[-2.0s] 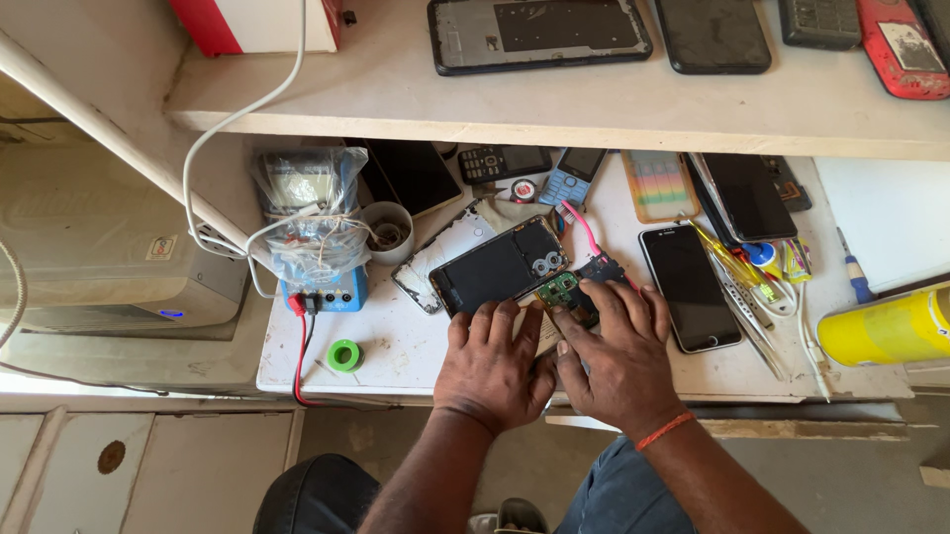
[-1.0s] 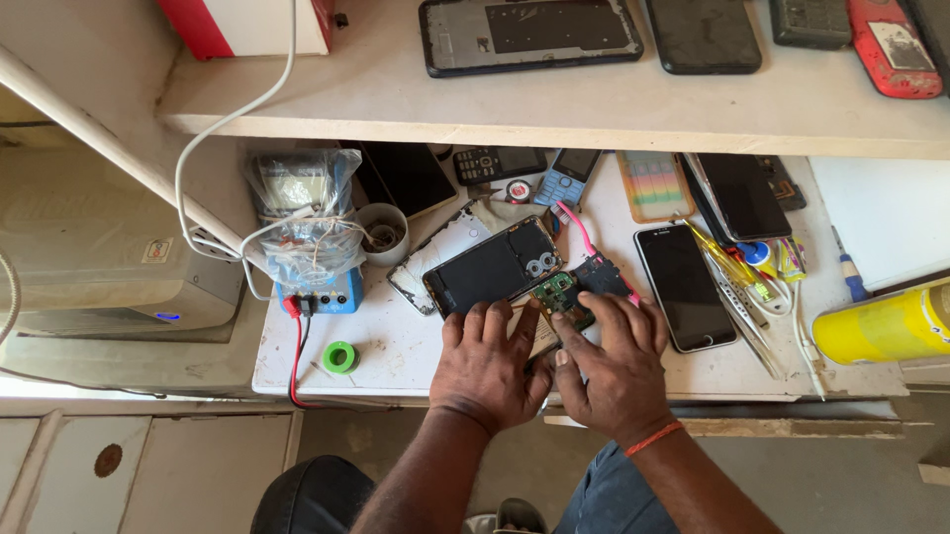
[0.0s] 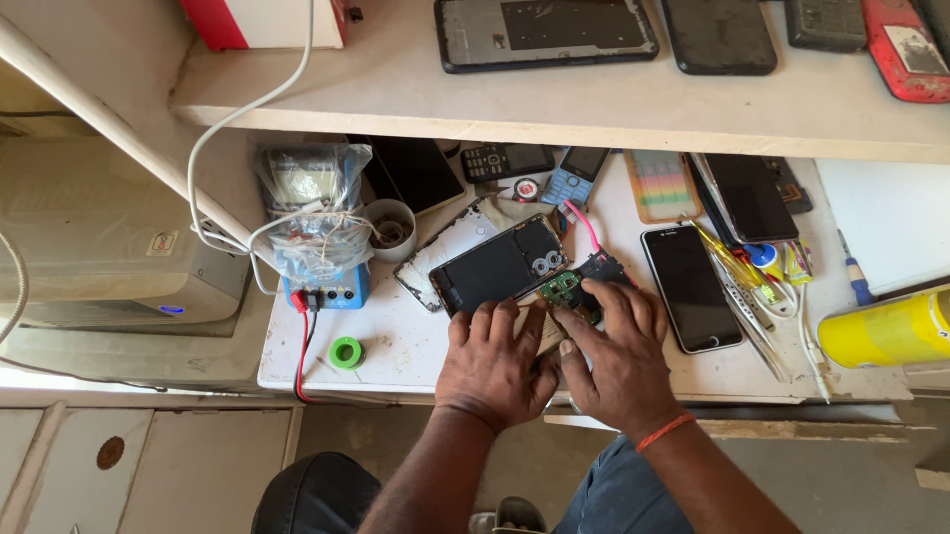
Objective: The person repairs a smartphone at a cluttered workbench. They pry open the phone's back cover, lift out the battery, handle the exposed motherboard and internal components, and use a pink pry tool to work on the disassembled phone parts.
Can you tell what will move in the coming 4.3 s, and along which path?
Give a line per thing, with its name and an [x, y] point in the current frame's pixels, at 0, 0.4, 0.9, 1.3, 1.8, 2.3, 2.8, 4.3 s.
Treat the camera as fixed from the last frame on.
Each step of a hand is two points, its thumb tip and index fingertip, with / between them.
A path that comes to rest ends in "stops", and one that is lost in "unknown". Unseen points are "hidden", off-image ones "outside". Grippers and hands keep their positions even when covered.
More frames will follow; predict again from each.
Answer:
black motherboard cover plate: [603, 270] [603, 270] [603, 270] [603, 270] [603, 270] [602, 277] [618, 269] [562, 303]
right hand: [568, 346]/[557, 306] [567, 334]/[562, 321] [601, 319]/[582, 290] [571, 336]/[560, 315] [637, 300]/[638, 278] [623, 285]/[632, 281] [642, 273]/[648, 271] [587, 297]/[601, 300]

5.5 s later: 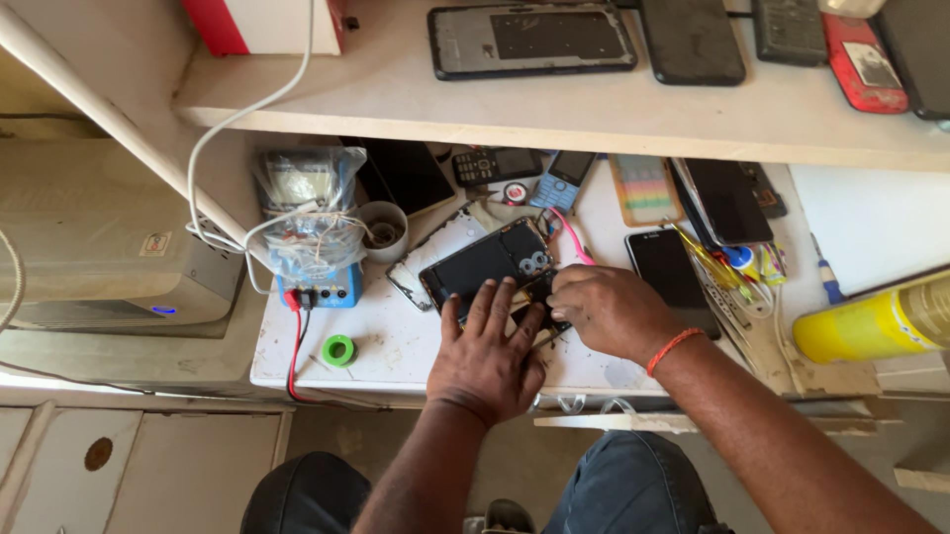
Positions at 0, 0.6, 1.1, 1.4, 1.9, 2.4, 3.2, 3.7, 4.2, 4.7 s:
opened smartphone with battery and green motherboard: [525, 314] [528, 317] [509, 313] [510, 312] [507, 311] [511, 320] stops
left hand: [537, 361]/[535, 301] [536, 361]/[538, 304] [507, 356]/[517, 302] [509, 360]/[519, 300] [513, 357]/[522, 302] [509, 362]/[526, 311] [509, 365]/[511, 312] stops
right hand: [559, 313]/[550, 304] [600, 335]/[600, 309] [622, 316]/[623, 294] [621, 315]/[619, 297] [600, 304]/[595, 292] [592, 287]/[592, 281] [566, 300]/[570, 294] [536, 317]/[536, 307] [544, 324]/[531, 316] [548, 329]/[529, 321]

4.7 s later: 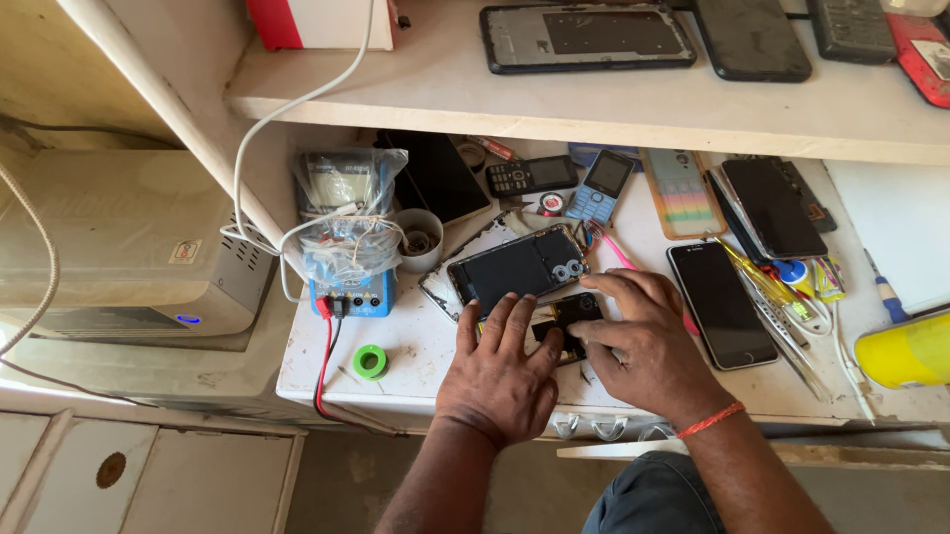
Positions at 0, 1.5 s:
right hand: [593, 342]/[573, 333] [696, 275]/[705, 268]

